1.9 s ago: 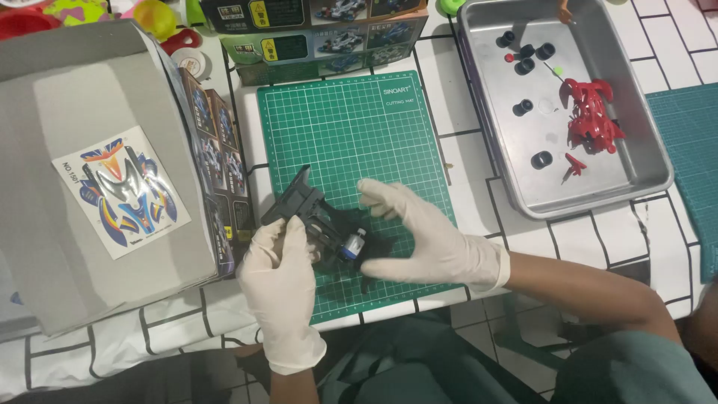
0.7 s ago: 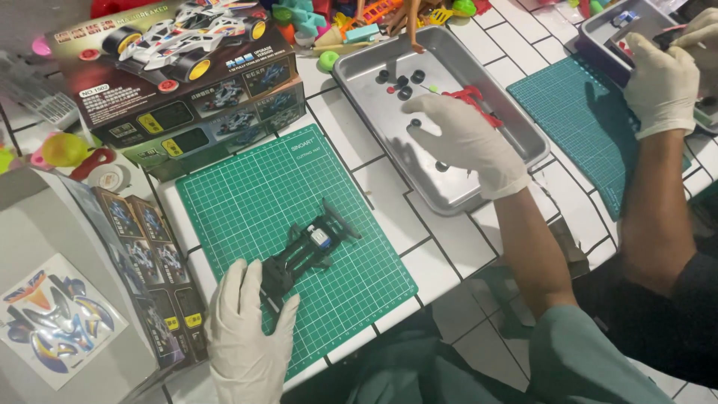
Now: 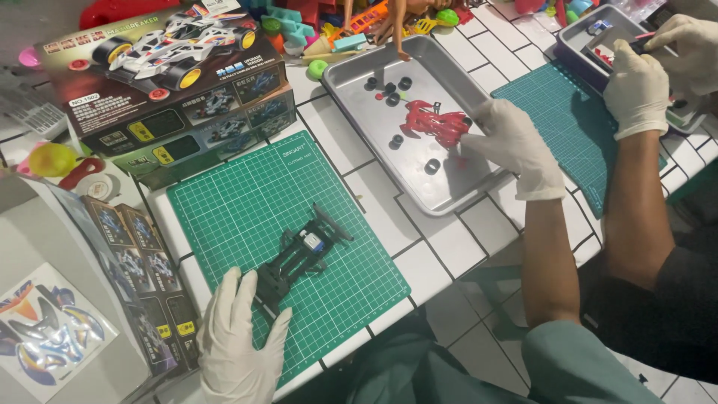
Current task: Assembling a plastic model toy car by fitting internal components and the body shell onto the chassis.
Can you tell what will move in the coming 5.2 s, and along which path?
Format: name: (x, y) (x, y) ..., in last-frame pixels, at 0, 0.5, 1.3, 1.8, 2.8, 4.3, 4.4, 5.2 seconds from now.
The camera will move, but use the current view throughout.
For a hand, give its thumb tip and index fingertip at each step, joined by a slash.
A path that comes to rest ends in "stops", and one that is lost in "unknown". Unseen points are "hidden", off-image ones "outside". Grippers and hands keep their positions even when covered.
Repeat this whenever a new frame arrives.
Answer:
red car body shell: (435, 123) (432, 124) (425, 122) (314, 245) (316, 319) (312, 309) (309, 310) (321, 319)
small red spoiler: hidden hidden hidden hidden hidden (314, 259) (311, 262) (329, 309)
left hand: (289, 314)/(249, 274) (288, 313)/(248, 273) (291, 310)/(251, 275) (289, 328)/(261, 282) (340, 342)/(301, 281) (332, 321)/(299, 282) (329, 321)/(298, 282) (344, 321)/(324, 301)
right hand: (464, 144)/(467, 122) (483, 140)/(461, 138) (441, 130)/(434, 125) (353, 227)/(333, 235) (337, 249)/(306, 263) (334, 255)/(325, 246) (336, 259)/(326, 248) (340, 305)/(330, 303)

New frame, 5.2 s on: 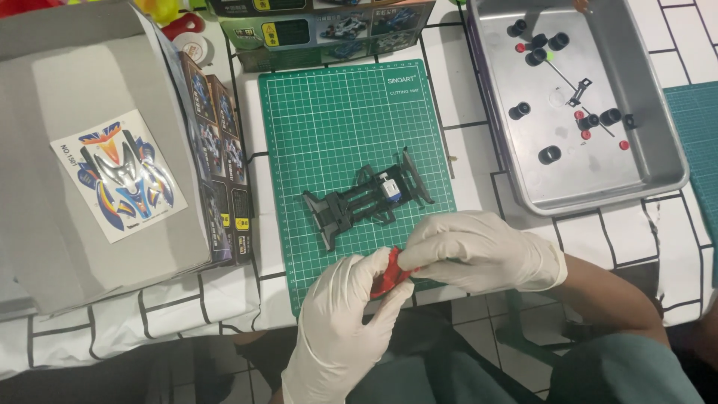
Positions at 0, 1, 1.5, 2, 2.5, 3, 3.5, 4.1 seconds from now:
red car body shell: (388, 276) (403, 295) (398, 293) (388, 287) (391, 286) (397, 282) (404, 293) (401, 294)
small red spoiler: (408, 273) (426, 292) (417, 289) (420, 273) (412, 277) (421, 279) (431, 282) (421, 277)
left hand: (404, 285)/(392, 257) (421, 306)/(401, 285) (417, 305)/(397, 283) (406, 297)/(387, 265) (397, 299)/(386, 260) (412, 289)/(392, 265) (426, 301)/(385, 259) (415, 298)/(391, 299)
right hand: (411, 269)/(403, 263) (425, 304)/(400, 275) (423, 301)/(394, 253) (408, 290)/(405, 268) (411, 289)/(407, 270) (412, 286)/(416, 277) (422, 306)/(407, 278) (419, 299)/(398, 273)

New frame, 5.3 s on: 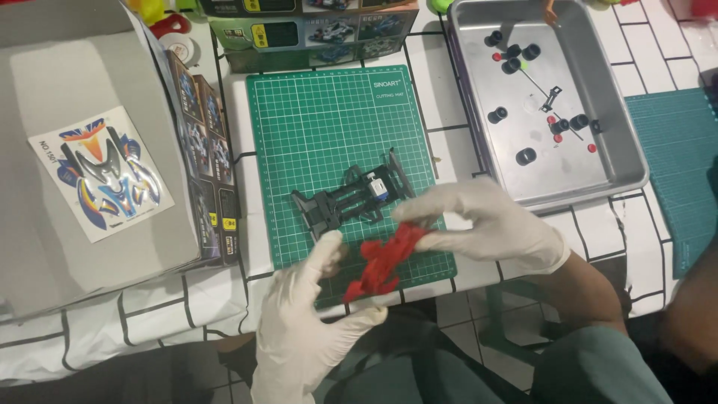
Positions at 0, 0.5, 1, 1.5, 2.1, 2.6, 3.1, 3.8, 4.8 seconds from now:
red car body shell: (384, 263) (577, 92) (521, 85) stops
small red spoiler: (417, 229) hidden hidden hidden hidden (554, 96) stops
black tire: (579, 121) hidden hidden hidden (553, 96) (360, 233) (362, 246) (365, 252) (381, 280)
black wheel hub: (559, 126) (559, 126) (559, 126) (559, 126) hidden hidden (351, 271) (353, 286) hidden
left hand: (384, 311)/(332, 233) (335, 257)/(305, 222) (322, 255)/(298, 221) (318, 255)/(297, 223) (326, 248)/(307, 237) (360, 245)/(346, 221) (361, 253)/(344, 238) (367, 270)/(351, 251) (384, 291)/(377, 269)
right hand: (420, 249)/(401, 215) (606, 93)/(592, 113) (573, 126)/(556, 115) (603, 123)/(575, 105) (549, 106)/(548, 82) (371, 245)/(356, 219) (371, 258)/(366, 232) (370, 269)/(374, 223) (391, 290)/(387, 283)

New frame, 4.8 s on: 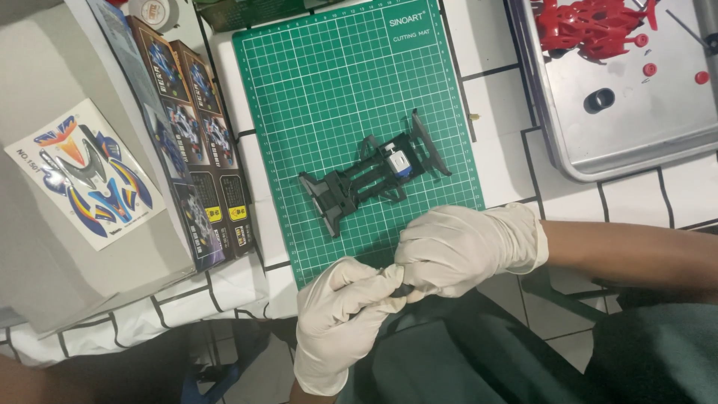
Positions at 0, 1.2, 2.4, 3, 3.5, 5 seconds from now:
black tire: (402, 290) hidden hidden hidden (687, 78) (687, 78)
black tire: (599, 101) (599, 101) (565, 27) (590, 27) hidden (380, 261)
left hand: (408, 293)/(398, 273) (360, 282)/(366, 254) (358, 285)/(361, 261) (360, 287)/(368, 266) (359, 258)/(344, 237) (378, 266)/(355, 256)
right hand: (417, 289)/(413, 277) (613, 94)/(623, 83) (558, 44)/(553, 35) (562, 48)/(564, 3) (380, 279)/(355, 258) (387, 272)/(377, 246)

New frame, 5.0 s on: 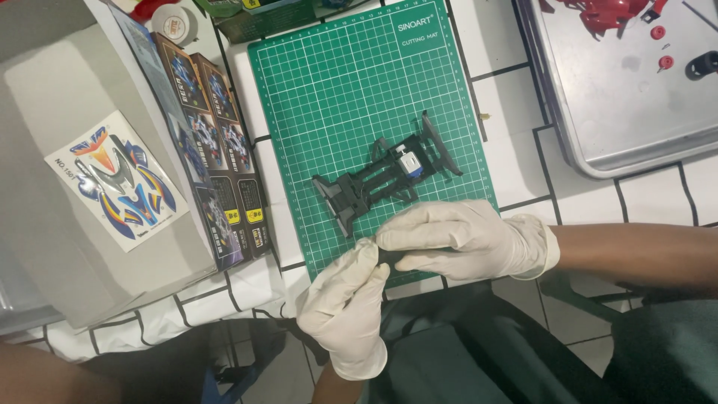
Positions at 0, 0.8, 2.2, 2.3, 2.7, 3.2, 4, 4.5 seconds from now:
black tire: (389, 257) (387, 254) (402, 298) (406, 302) (410, 303) (412, 302) (390, 297) (385, 284)
left hand: (388, 263)/(364, 253) (372, 265)/(351, 237) (402, 306)/(394, 275) (407, 311)/(399, 276) (411, 307)/(405, 275) (415, 310)/(406, 281) (386, 305)/(380, 280) (382, 277)/(373, 269)
right hand: (397, 268)/(385, 242) (393, 261)/(386, 235) (407, 313)/(417, 284) (412, 321)/(420, 286) (414, 320)/(433, 287) (422, 320)/(439, 287) (414, 317)/(388, 277) (405, 309)/(383, 274)

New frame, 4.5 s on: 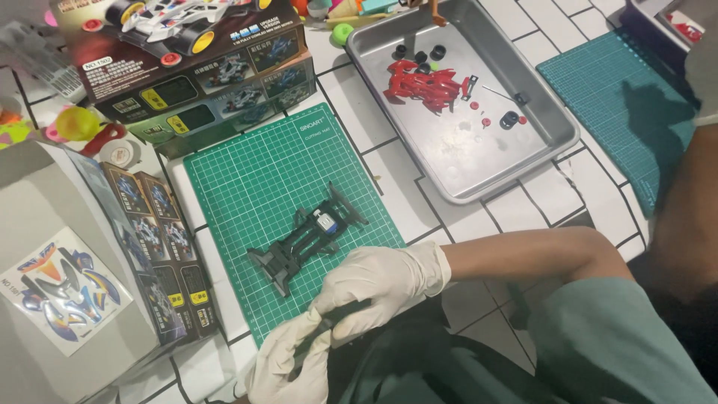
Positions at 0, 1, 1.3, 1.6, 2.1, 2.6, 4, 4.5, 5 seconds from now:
black tire: (324, 325) (291, 323) (287, 327) (272, 336) (263, 333) (268, 326) (295, 313) (296, 315) (300, 308)
thin metal axle: (498, 93) hidden hidden (516, 60) (482, 63) (369, 128) (316, 317) (315, 312) (312, 309)
left hand: (324, 323)/(314, 317) (295, 330)/(284, 316) (283, 331)/(278, 315) (265, 336)/(265, 304) (260, 342)/(264, 305) (269, 338)/(268, 296) (299, 318)/(289, 294) (295, 318)/(281, 306) (298, 314)/(283, 301)
right hand: (338, 337)/(314, 312) (511, 89)/(500, 92) (513, 80)/(508, 84) (513, 40)/(500, 38) (506, 70)/(477, 61) (383, 133)/(375, 120) (334, 312)/(314, 303) (329, 311)/(328, 318) (335, 300)/(327, 306)

